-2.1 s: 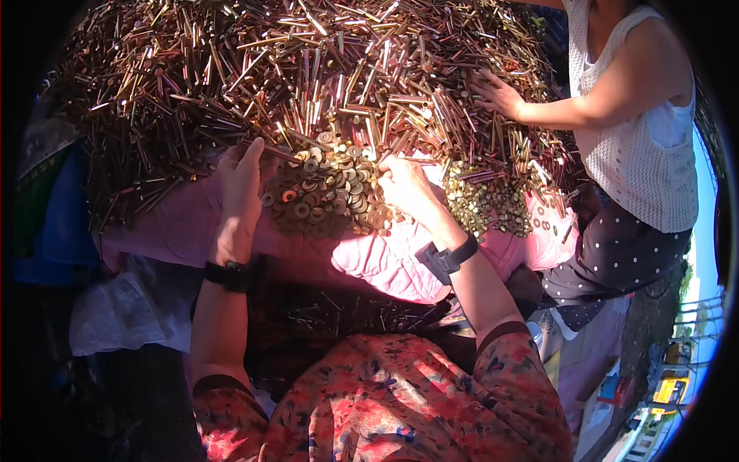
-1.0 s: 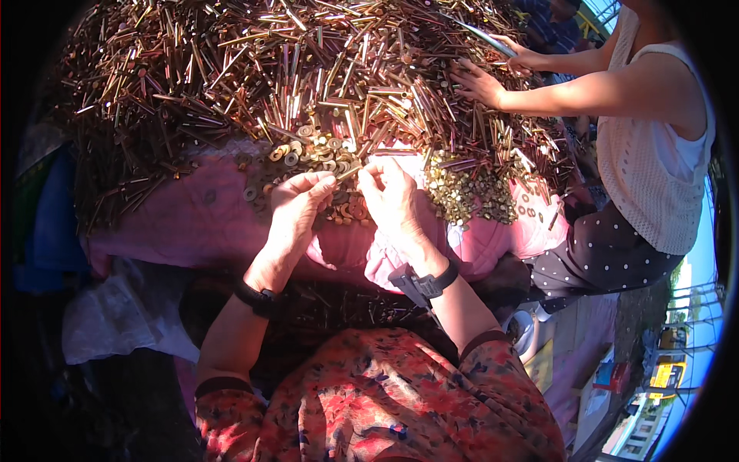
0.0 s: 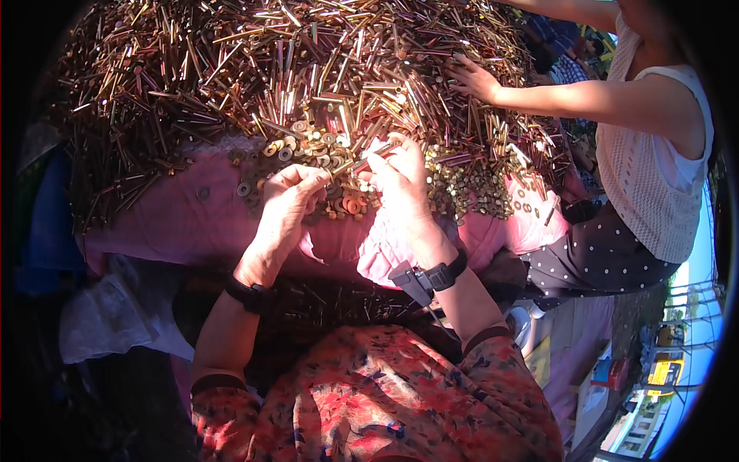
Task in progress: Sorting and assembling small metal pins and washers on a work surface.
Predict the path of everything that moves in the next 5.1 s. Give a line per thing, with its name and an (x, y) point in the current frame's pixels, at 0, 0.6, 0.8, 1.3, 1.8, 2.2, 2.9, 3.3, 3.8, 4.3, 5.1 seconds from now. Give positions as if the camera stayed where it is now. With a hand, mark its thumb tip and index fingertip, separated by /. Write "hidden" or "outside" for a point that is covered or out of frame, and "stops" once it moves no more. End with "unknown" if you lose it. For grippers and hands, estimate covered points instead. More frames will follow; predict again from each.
brass-colored bolt: (342, 170) (333, 182) (330, 189) (309, 193) (308, 197) (336, 188) (330, 193) (340, 188) (344, 191) (366, 243) (369, 194)
copper-colored metal sleeve: (376, 152) (365, 168) (338, 184) (306, 194) (305, 199) (331, 189) (320, 196) (336, 187) (342, 191) (362, 242) (367, 194)
left hand: (324, 177)/(321, 181) (323, 177)/(324, 181) (331, 179)/(335, 185) (303, 179)/(314, 185) (310, 184)/(307, 196) (318, 186)/(315, 198) (314, 188)/(309, 200) (320, 189)/(318, 198) (325, 186)/(321, 197) (343, 234)/(346, 234) (354, 197)/(356, 202)
right hand: (374, 156)/(389, 137) (370, 168)/(381, 152) (343, 185)/(349, 169) (373, 187)/(369, 178) (362, 180)/(362, 172) (358, 186)/(356, 177) (361, 185)/(360, 178) (358, 178)/(355, 184) (356, 186)/(358, 195) (359, 202)/(364, 195) (385, 195)/(382, 186)

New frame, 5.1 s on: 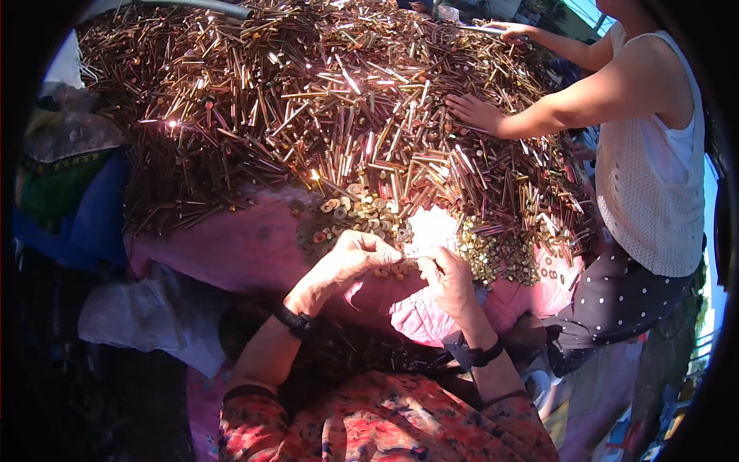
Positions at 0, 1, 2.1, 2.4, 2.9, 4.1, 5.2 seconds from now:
left hand: (397, 258)/(398, 262) (330, 199)/(335, 189) (323, 199)/(319, 194) (327, 201)/(316, 201) (328, 190)/(324, 191) (289, 177)/(273, 170) (298, 226)/(297, 215)
right hand: (423, 258)/(422, 250) (414, 259)/(414, 255) (394, 195)/(402, 185) (405, 224)/(406, 214) (406, 239)/(412, 240) (409, 238)/(413, 240) (422, 245)/(426, 236)

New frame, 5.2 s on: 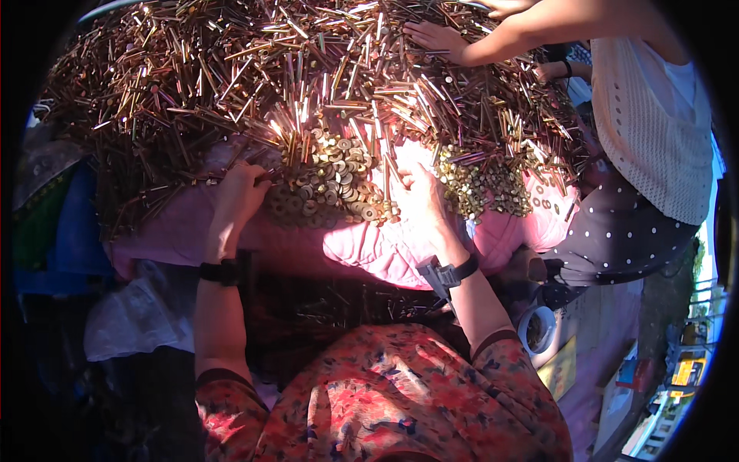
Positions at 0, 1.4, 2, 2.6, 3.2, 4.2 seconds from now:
brass-colored bolt: (268, 174) (345, 168) (346, 175) (365, 189) (367, 190) (355, 191)
copper-colored metal sleeve: hidden (390, 170) (411, 173) (411, 173) (412, 172) (366, 197)
left hand: (265, 185)/(263, 174) (334, 173)/(337, 173) (333, 181)/(335, 186) (353, 191)/(353, 194) stops
right hand: (399, 184)/(402, 174) (408, 184)/(411, 165) (382, 191)/(381, 187) (377, 188)/(384, 181) (395, 181)/(396, 170) (385, 211)/(374, 199)

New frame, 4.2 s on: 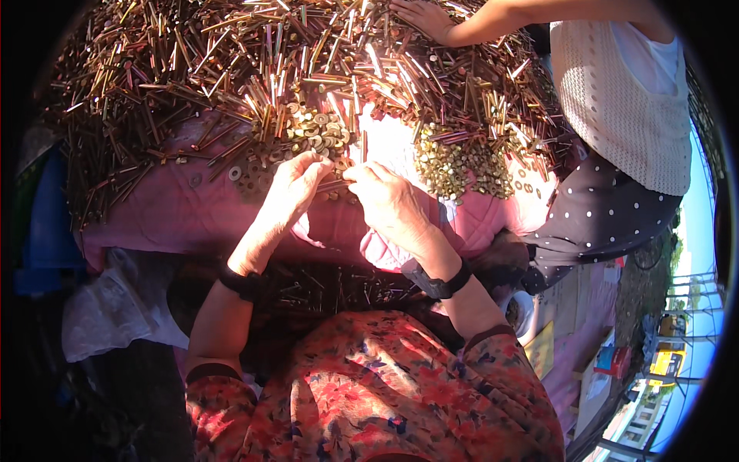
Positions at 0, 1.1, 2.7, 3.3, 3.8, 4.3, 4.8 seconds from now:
brass-colored bolt: (331, 166) (335, 179) (362, 193) (360, 188) (353, 264) hidden hidden
copper-colored metal sleeve: (344, 172) (321, 184) (358, 193) (355, 188) (349, 260) hidden hidden
left hand: (329, 164)/(332, 170) (325, 175)/(319, 183) (340, 189)/(338, 191) (337, 186)/(337, 190) (334, 207)/(331, 206) (236, 155)/(234, 147) (234, 145)/(234, 131)
right hand: (363, 188)/(352, 175) (367, 178)/(364, 170) (366, 191)/(364, 198) (369, 189)/(375, 186) (382, 190)/(380, 212) (383, 205)/(385, 206) (381, 206)/(386, 210)

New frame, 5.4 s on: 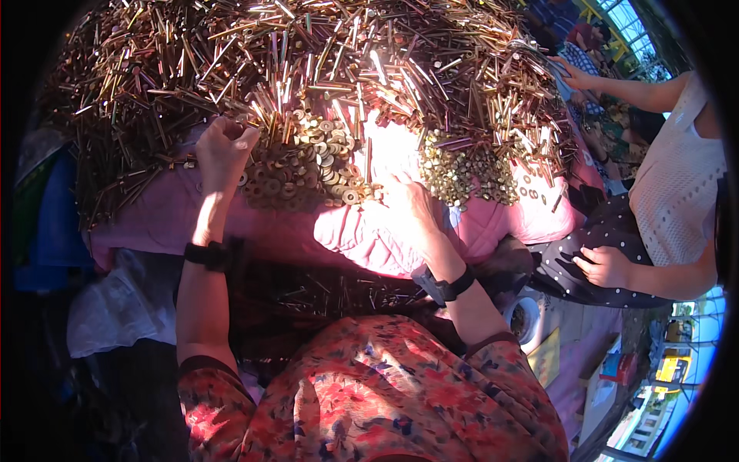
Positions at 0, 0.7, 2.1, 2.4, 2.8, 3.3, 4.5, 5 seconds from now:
brass-colored bolt: (244, 122) (337, 161) (335, 153) (338, 154) (352, 165) (349, 175) (339, 183) (348, 185)
copper-colored metal sleeve: hidden hidden hidden (419, 114) (404, 148) (365, 169) (327, 189) (338, 188)
left hand: (250, 132)/(240, 133) (305, 166)/(314, 160) (316, 166)/(321, 173) (320, 168)/(323, 173) (329, 173)/(331, 181) (335, 176)/(339, 178) (330, 179)/(320, 194) (331, 182)/(322, 199)
right hand: (380, 197)/(384, 185) (370, 170)/(373, 171) (379, 150)/(384, 144) (422, 136)/(431, 132) (399, 146)/(396, 146) (383, 159)/(380, 158) (382, 168)/(381, 166) (374, 179)/(365, 166)

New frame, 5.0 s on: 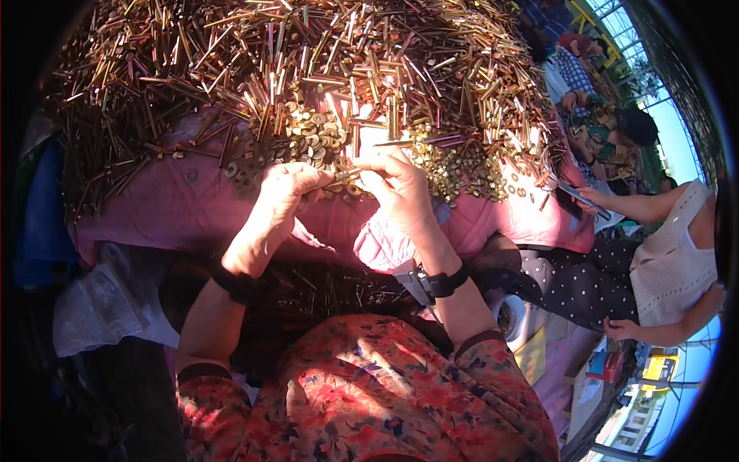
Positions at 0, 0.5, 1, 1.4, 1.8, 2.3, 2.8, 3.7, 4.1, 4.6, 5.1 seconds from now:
brass-colored bolt: (342, 177) (349, 181) (351, 184) (350, 185) (349, 278) hidden hidden hidden hidden hidden hidden
copper-colored metal sleeve: (331, 180) (345, 182) (348, 184) (348, 185) (348, 276) hidden hidden hidden hidden hidden hidden
brass-colored bolt: (368, 122) (368, 122) (368, 122) (368, 122) (368, 122) (370, 119) (336, 133) (354, 155) (354, 163) (356, 160) (345, 173)
copper-colored metal sleeve: (394, 143) (394, 143) (394, 143) (394, 143) (394, 143) (394, 143) (383, 148) (379, 156) (375, 172) (402, 150) (377, 161)
left hand: (324, 174)/(315, 190) (332, 180)/(329, 188) (331, 180)/(335, 185) (332, 182)/(334, 188) (361, 181)/(354, 182) (357, 136)/(356, 130) (320, 144)/(328, 148) (340, 161)/(337, 168) (343, 167)/(340, 176) (336, 163)/(337, 171) (340, 163)/(341, 169)
right hand: (367, 172)/(360, 158) (365, 180)/(362, 158) (366, 181)/(374, 140) (364, 189)/(378, 140) (395, 169)/(394, 156) (382, 190)/(386, 176) (386, 159)/(385, 142) (365, 155)/(361, 156) (361, 170)/(362, 159) (411, 135)/(401, 139) (388, 147)/(391, 136)

